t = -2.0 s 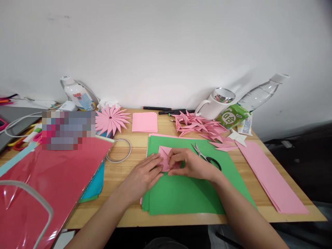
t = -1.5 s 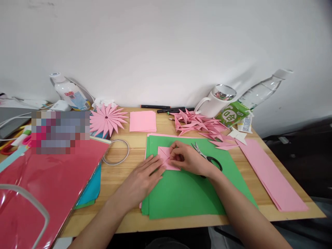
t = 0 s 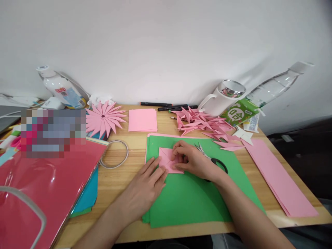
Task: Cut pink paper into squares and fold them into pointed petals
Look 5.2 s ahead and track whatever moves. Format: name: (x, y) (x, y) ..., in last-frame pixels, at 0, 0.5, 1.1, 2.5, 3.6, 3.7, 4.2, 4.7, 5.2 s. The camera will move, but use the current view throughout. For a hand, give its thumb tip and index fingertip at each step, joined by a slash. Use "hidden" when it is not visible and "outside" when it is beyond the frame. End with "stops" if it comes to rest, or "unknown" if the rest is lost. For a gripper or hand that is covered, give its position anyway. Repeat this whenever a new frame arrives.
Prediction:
pink origami paper piece: (171, 161) (171, 161) (171, 161) (170, 160) (170, 161) (170, 161) (170, 164) (169, 171) (165, 169)
left hand: (165, 183)/(169, 174) (165, 182)/(169, 175) (163, 183)/(168, 174) (190, 201)/(179, 172) (191, 204)/(185, 174) (190, 204)/(184, 174) (188, 213)/(181, 184) (160, 183)/(162, 174) (161, 179)/(163, 176)
right hand: (174, 166)/(174, 163) (173, 165)/(170, 161) (173, 165)/(170, 163) (176, 165)/(170, 162) (176, 153)/(172, 154) (175, 154)/(171, 154) (173, 158)/(166, 153) (170, 162)/(167, 161) (169, 168)/(168, 170)

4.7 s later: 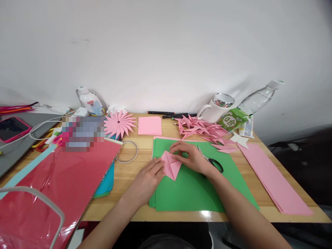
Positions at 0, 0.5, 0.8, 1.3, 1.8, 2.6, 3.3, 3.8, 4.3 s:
pink origami paper piece: (172, 165) (168, 163) (168, 163) (167, 163) (167, 163) (165, 160) stops
left hand: (164, 174)/(166, 169) (165, 170)/(167, 169) (163, 172)/(166, 169) (162, 176)/(164, 173) (161, 174)/(166, 171) (161, 170)/(166, 166) (160, 170)/(163, 170) (160, 172)/(163, 171) (159, 168)/(161, 167)
right hand: (173, 157)/(170, 157) (172, 163)/(171, 164) (172, 163)/(170, 162) (175, 169)/(174, 171) (176, 181)/(174, 175) (170, 167)/(169, 168) (171, 177)/(170, 176) (171, 170)/(168, 171) (169, 166)/(168, 170)

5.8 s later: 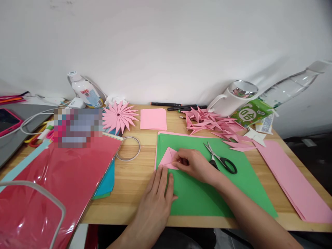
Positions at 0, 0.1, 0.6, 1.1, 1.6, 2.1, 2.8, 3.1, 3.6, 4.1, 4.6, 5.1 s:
pink origami paper piece: (170, 159) (170, 160) (170, 160) (170, 159) (171, 160) (172, 159) (173, 160) (173, 159) (174, 160) (179, 166) (178, 168) (178, 169)
left hand: (176, 194)/(171, 176) (177, 194)/(172, 175) (177, 193)/(172, 175) (180, 194)/(172, 173) (184, 189)/(172, 170) (193, 200)/(176, 170) (194, 203)/(179, 167) (197, 210)/(179, 167) (197, 211)/(179, 167) (180, 197)/(176, 174) (173, 176)/(173, 178) (171, 174)/(172, 175)
right hand: (174, 163)/(176, 166) (174, 163)/(176, 166) (175, 163)/(176, 166) (175, 162)/(177, 163) (177, 164)/(181, 166) (178, 166)/(181, 168) (187, 168)/(190, 171) (185, 167)/(190, 171) (188, 168)/(190, 171) (184, 156)/(178, 146) (181, 161)/(173, 158) (179, 171)/(174, 168)

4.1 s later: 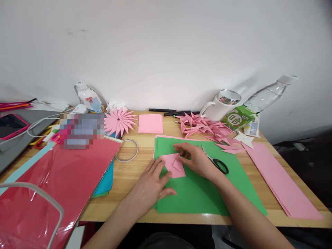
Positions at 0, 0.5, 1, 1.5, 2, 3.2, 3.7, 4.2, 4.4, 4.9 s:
left hand: (174, 195)/(171, 174) (168, 175)/(168, 178) (166, 174)/(167, 175) (168, 172)/(167, 174) (166, 173)/(167, 175) (169, 174)/(170, 168) (170, 174)/(169, 166) (166, 176)/(174, 169) (165, 177)/(177, 169) (169, 176)/(176, 170)
right hand: (178, 157)/(173, 148) (176, 161)/(168, 159) (173, 170)/(169, 168) (173, 165)/(163, 161) (174, 164)/(166, 164) (174, 164)/(169, 163) (177, 165)/(171, 165) stops

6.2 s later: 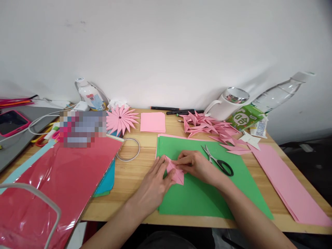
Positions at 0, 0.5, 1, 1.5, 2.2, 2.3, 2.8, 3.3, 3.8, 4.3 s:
pink origami paper piece: (175, 172) (175, 171) (175, 172) (175, 172) (176, 161) (178, 163) (180, 165) (181, 169) stops
left hand: (174, 180)/(176, 171) (176, 181)/(176, 174) (175, 181)/(176, 172) (174, 182)/(176, 175) (189, 161)/(181, 165) (189, 163)/(182, 166) (190, 167)/(180, 169) (194, 172)/(184, 174) (195, 172)/(177, 171) (196, 177)/(181, 176)
right hand: (176, 166)/(169, 166) (175, 164)/(165, 159) (172, 166)/(163, 162) (172, 163)/(168, 158) (176, 150)/(178, 154) (176, 149)/(178, 153) (177, 148)/(181, 156) (178, 148)/(181, 155) (180, 149)/(181, 153) (182, 150)/(179, 149)

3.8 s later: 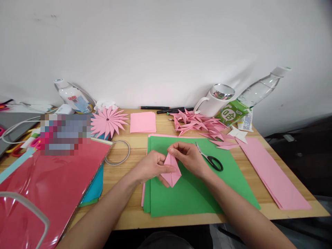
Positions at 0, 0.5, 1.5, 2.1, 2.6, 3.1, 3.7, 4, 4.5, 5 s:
pink origami paper piece: (171, 169) (172, 172) (171, 172) (170, 171) (171, 173) (167, 165) (165, 158) (162, 155) (163, 157) (169, 164)
left hand: (183, 173)/(166, 173) (184, 178)/(171, 177) (183, 176)/(174, 177) (180, 179)/(172, 176) (182, 179)/(169, 177) (180, 171)/(171, 169) (175, 159)/(169, 161) (173, 156)/(169, 158) (173, 158)/(169, 159) (178, 164)/(172, 167)
right hand: (168, 150)/(170, 153) (170, 150)/(169, 149) (168, 152)/(169, 153) (169, 152)/(170, 157) (169, 154)/(172, 158) (165, 158)/(172, 162) (166, 153)/(172, 160) (168, 152)/(172, 160) (169, 148)/(169, 155) (167, 150)/(172, 156)

